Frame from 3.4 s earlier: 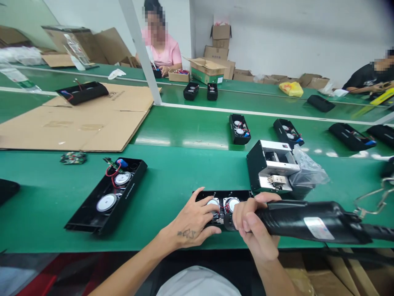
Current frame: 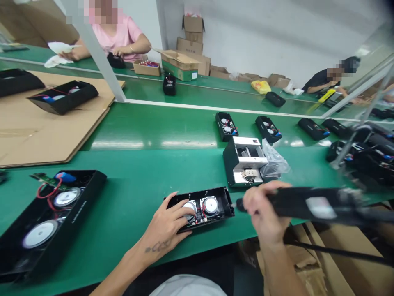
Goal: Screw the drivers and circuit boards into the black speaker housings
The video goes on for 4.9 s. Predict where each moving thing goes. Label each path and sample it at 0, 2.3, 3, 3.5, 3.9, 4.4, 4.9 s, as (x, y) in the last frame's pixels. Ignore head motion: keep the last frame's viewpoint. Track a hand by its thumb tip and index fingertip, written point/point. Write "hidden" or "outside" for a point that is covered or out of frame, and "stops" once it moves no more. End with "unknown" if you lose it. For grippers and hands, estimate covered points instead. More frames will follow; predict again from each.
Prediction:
black electric screwdriver: (299, 204) (298, 191) (260, 171) stops
black speaker housing: (200, 209) (181, 195) (185, 119) (162, 124) stops
black speaker housing: (50, 222) (50, 222) (50, 222) (36, 232) (52, 230) (113, 214) (179, 207)
left hand: (195, 227)/(188, 226) (187, 202)/(181, 198) (200, 127)/(197, 123) (65, 196)/(68, 182) (12, 235)/(15, 235) (99, 223)/(99, 211) (128, 215)/(132, 205)
right hand: (254, 192)/(266, 189) (262, 187)/(268, 176) unknown

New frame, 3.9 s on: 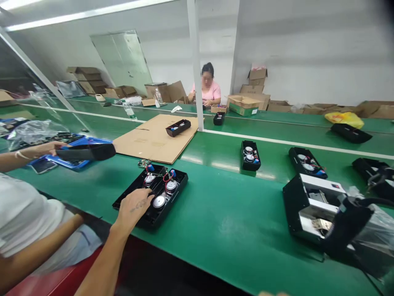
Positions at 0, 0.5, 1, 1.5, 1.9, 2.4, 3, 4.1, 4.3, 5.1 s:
black speaker housing: (163, 200) (191, 205) (235, 225) (247, 231) (244, 230) (245, 227) (245, 229) (247, 234) (247, 233) (250, 222)
left hand: (154, 194)/(153, 195) (186, 206)/(188, 199) (205, 209)/(206, 203) (219, 221)/(225, 221) (218, 214)/(224, 219) (234, 229)/(235, 220) (231, 226)/(234, 212) (233, 244)/(233, 240) (233, 244)/(233, 240) (236, 237)/(234, 231)

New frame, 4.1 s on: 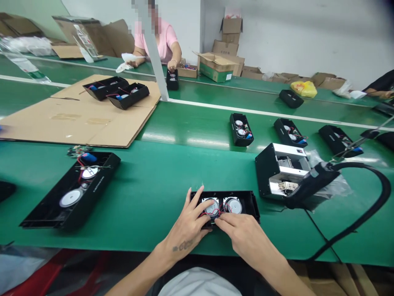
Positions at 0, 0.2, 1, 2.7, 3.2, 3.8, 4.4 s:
black electric screwdriver: (310, 185) (310, 185) (310, 185) hidden (383, 189) (357, 223) (314, 213)
black speaker housing: (223, 209) (223, 208) (226, 199) (223, 208) (224, 205) stops
left hand: (210, 223)/(210, 221) (211, 223)/(210, 221) (213, 217)/(211, 211) (212, 224)/(208, 223) (215, 221)/(209, 220) (217, 223)/(213, 219) (217, 223)/(213, 219)
right hand: (228, 225)/(218, 228) (231, 229)/(217, 228) (224, 214)/(214, 205) unknown

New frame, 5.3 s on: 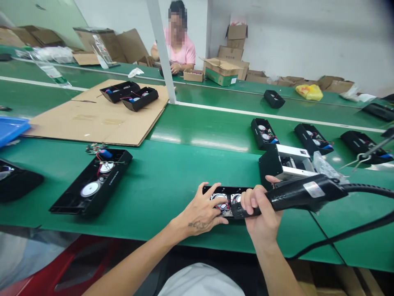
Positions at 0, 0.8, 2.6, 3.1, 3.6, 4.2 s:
black electric screwdriver: (289, 196) hidden hidden hidden (253, 200) outside
left hand: (227, 223)/(218, 215) (226, 218)/(220, 217) (225, 216)/(227, 210) (222, 214)/(225, 211) (222, 215)/(226, 209) (235, 221)/(233, 210)
right hand: (257, 189)/(266, 180) (254, 198)/(265, 187) unknown

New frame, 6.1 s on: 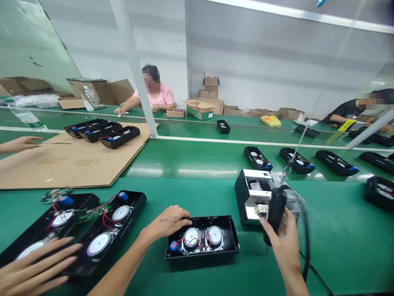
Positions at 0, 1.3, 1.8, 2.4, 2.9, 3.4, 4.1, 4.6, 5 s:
black electric screwdriver: (275, 214) (264, 206) stops
black speaker housing: (106, 234) (135, 233) (182, 243) (203, 245) (201, 246) (206, 249) (206, 245) (198, 231) (198, 233)
right hand: (265, 218)/(279, 210) (177, 249)/(177, 240) (202, 224)/(194, 225) (232, 260)/(231, 255) (202, 259)/(194, 257) (210, 269)/(192, 277) (206, 278)/(193, 269) (200, 245)/(196, 231) (201, 244)/(200, 236)

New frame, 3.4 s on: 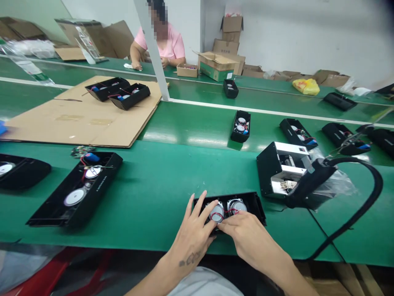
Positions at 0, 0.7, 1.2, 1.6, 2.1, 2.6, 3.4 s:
black electric screwdriver: (310, 183) (310, 183) (310, 183) (310, 183) (310, 183) (310, 183) outside
black speaker housing: (228, 213) (228, 210) (224, 198) (223, 200) (226, 200) (231, 206) (228, 210)
left hand: (211, 232)/(217, 225) (212, 228)/(217, 224) (217, 209)/(204, 198) (217, 211)/(206, 202) (217, 213)/(211, 207) (217, 225)/(214, 218) (219, 228)/(213, 224)
right hand: (234, 230)/(217, 233) (230, 235)/(217, 227) (224, 210)/(219, 197) (225, 209)/(223, 202) (220, 211)/(217, 201) (229, 212)/(222, 202) (335, 182)/(355, 180)

